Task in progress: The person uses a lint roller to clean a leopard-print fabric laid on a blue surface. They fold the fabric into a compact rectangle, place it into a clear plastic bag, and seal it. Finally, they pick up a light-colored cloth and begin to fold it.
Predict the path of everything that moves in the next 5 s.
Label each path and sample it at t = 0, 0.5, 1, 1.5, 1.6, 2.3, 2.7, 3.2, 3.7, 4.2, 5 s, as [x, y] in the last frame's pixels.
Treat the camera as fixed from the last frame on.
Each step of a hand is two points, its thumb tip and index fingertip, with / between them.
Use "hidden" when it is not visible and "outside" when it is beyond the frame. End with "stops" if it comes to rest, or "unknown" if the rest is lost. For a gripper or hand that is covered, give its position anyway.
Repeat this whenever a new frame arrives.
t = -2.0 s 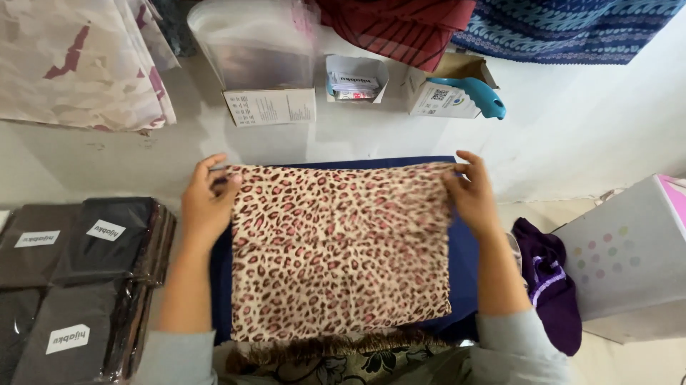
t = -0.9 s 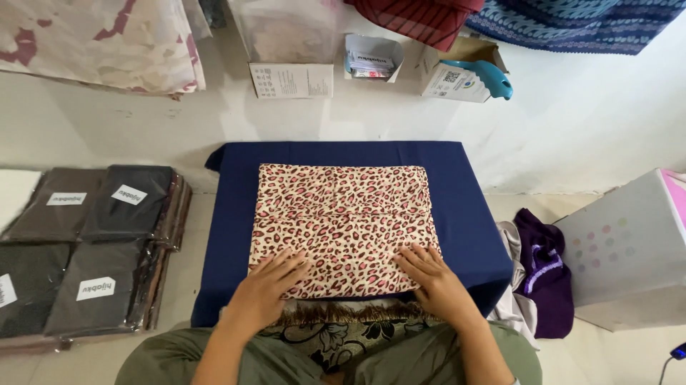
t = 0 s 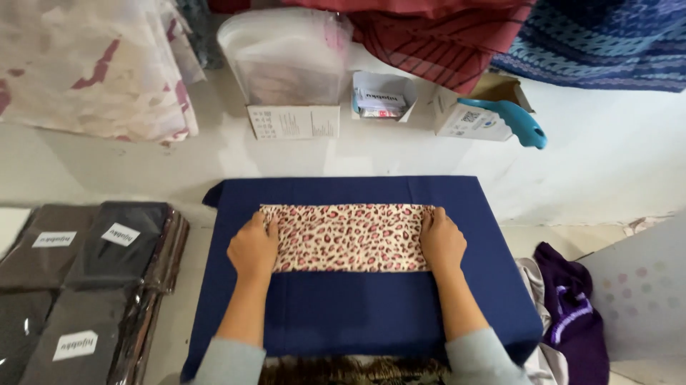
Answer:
leopard-print fabric: [346, 237] [343, 247] [363, 268] [366, 271] [365, 275] [367, 275] [367, 275] [367, 272] [365, 275] stops
blue-handled lint roller: [511, 117] [511, 117] [511, 117] [511, 117] [511, 117] [502, 121] [520, 177] [378, 243] [428, 282] [442, 311] [411, 270]
left hand: [272, 226]/[264, 226] [271, 227]/[257, 224] [277, 246]/[257, 235] [350, 275]/[353, 247] [347, 275]/[346, 246] [317, 279]/[300, 243] [317, 279]/[299, 243] [323, 280]/[302, 246] [322, 278]/[302, 244] [319, 277]/[301, 242] [294, 270]/[289, 247]
right hand: [428, 217]/[435, 224] [414, 222]/[431, 224] [460, 237]/[476, 233] [353, 270]/[352, 240] [357, 269]/[362, 239] [511, 111]/[529, 101] [511, 229]/[513, 199] [384, 279]/[386, 253] [431, 316]/[436, 290] [456, 360]/[460, 324] [442, 276]/[413, 262]

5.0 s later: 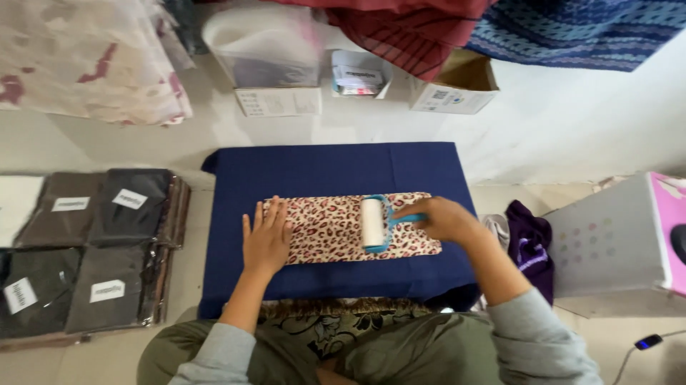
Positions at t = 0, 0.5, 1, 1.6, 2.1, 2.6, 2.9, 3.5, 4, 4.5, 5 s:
leopard-print fabric: [347, 228] [349, 219] [349, 228] [369, 228] [380, 229] [367, 223] [358, 222] [357, 224] [357, 230] [353, 230] [366, 246]
blue-handled lint roller: [386, 222] [454, 169] [470, 91] [487, 100] stops
left hand: [290, 223]/[285, 204] [278, 218]/[269, 193] [288, 229]/[274, 224] [325, 219]/[308, 202] [374, 230]/[372, 209] [380, 256]/[374, 219] [374, 253]/[368, 226] [355, 208]/[357, 190] [365, 218]/[378, 207] [363, 217]/[372, 201] [353, 230]/[361, 210]
right hand: [411, 227]/[388, 216] [489, 191]/[480, 170] [490, 98]/[507, 85] [318, 277]/[319, 209] [426, 237]/[445, 229] [387, 244]/[389, 241] [362, 254]/[359, 233] [353, 249]/[344, 220] [328, 269]/[336, 232] [359, 241]/[376, 231] [393, 243]/[388, 234]

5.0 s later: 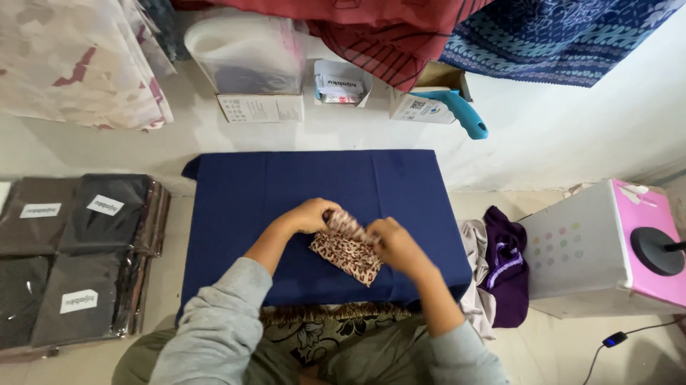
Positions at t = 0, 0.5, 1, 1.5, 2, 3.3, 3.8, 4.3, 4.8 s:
leopard-print fabric: [347, 248] [346, 247] [346, 243] [345, 246] [352, 239] [425, 243] [357, 262] [407, 241] [421, 239]
clear plastic bag: hidden hidden hidden hidden [321, 143] [288, 233] [290, 229] [289, 237] [303, 204]
left hand: [335, 233]/[343, 213] [323, 229]/[331, 234] [279, 91]/[273, 66] [237, 44]/[253, 47] [337, 188]/[343, 183] [312, 249]/[301, 237] [328, 248]/[325, 245] [320, 222]/[323, 219] [312, 182]/[307, 180]
right hand: [374, 245]/[368, 237] [330, 260]/[335, 235] [342, 254]/[323, 235] [343, 250]/[321, 236] [349, 247]/[346, 222] [430, 239]/[438, 218] [362, 264]/[350, 239] [406, 232]/[408, 213] [429, 231]/[431, 216]

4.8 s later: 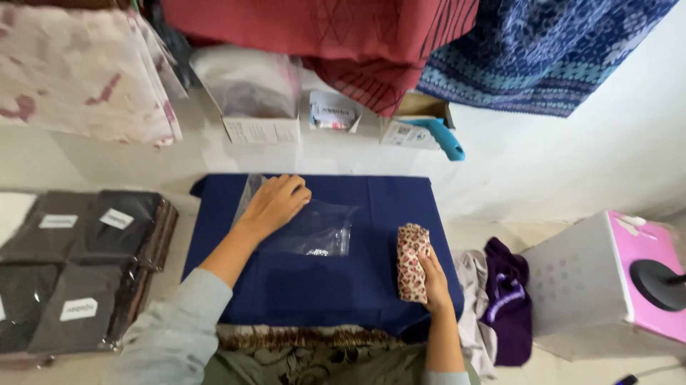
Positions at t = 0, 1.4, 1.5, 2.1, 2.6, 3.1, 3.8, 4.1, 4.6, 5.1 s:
leopard-print fabric: [414, 262] [366, 275] [368, 274] [353, 275] [337, 268] [326, 278] [319, 269] [325, 265] [313, 273] [318, 268]
clear plastic bag: [298, 221] [289, 252] [293, 252] [297, 235] [280, 238] [277, 234] [289, 231] [303, 232] [296, 245] [300, 244]
left hand: [308, 201]/[303, 199] [333, 255]/[331, 253] [331, 250]/[331, 249] [342, 255]/[343, 252] [305, 269]/[297, 265] [293, 259]/[271, 263] [305, 266]/[279, 265] [314, 269]/[285, 264] [303, 272]/[271, 255] [329, 280]/[342, 251]
right hand: [421, 254]/[425, 241] [361, 264]/[355, 247] [361, 263]/[358, 247] [347, 263]/[351, 228] [330, 254]/[337, 248] [320, 256]/[316, 257] [335, 264]/[334, 246] [345, 257]/[345, 248] [334, 291]/[334, 273] [324, 299]/[322, 272]

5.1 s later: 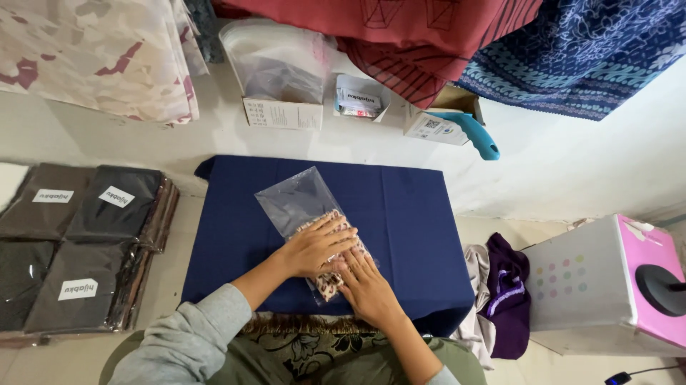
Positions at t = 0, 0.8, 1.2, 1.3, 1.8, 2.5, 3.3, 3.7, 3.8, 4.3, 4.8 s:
leopard-print fabric: [332, 255] [303, 210] [300, 206] [297, 203] [317, 230] [312, 233] [321, 217] [326, 227] stops
clear plastic bag: [314, 230] [315, 227] [314, 225] [317, 229] [338, 234] [338, 237] [347, 219] [349, 231] stops
left hand: [345, 268]/[357, 239] [347, 266]/[359, 236] [347, 251]/[360, 226] [336, 227]/[347, 208] [333, 232]/[317, 205] [316, 226]/[314, 203] [296, 258]/[296, 250] [297, 237]/[293, 225] [298, 233]/[293, 219] [291, 230]/[286, 218] [285, 228]/[281, 220]
right hand: [337, 286]/[336, 259] [316, 271]/[313, 243] [317, 262]/[312, 248] [323, 268]/[314, 250] [389, 234]/[390, 227] [320, 235]/[336, 211] [397, 257]/[392, 249] [397, 201]/[392, 190] [380, 155]/[376, 143] [379, 116]/[372, 116] [382, 109]/[375, 108]

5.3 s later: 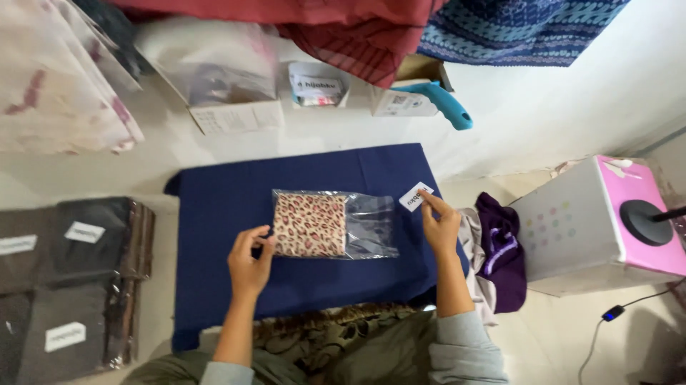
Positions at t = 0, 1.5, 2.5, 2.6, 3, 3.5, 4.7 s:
leopard-print fabric: [310, 225] [326, 227] stops
white hijabku label card: [416, 196] [391, 221] [366, 229] [364, 225] [362, 225] [361, 221] [341, 233]
left hand: [272, 237]/[267, 228] [396, 233]/[394, 231] [370, 226]/[368, 213] [356, 231]/[351, 206] [360, 239]/[353, 208] stops
right hand: [423, 203]/[418, 192] [397, 222]/[397, 212] [373, 230]/[372, 224] [372, 226]/[372, 220] [366, 228]/[369, 219] [365, 221]/[370, 214] [351, 236]/[346, 230]

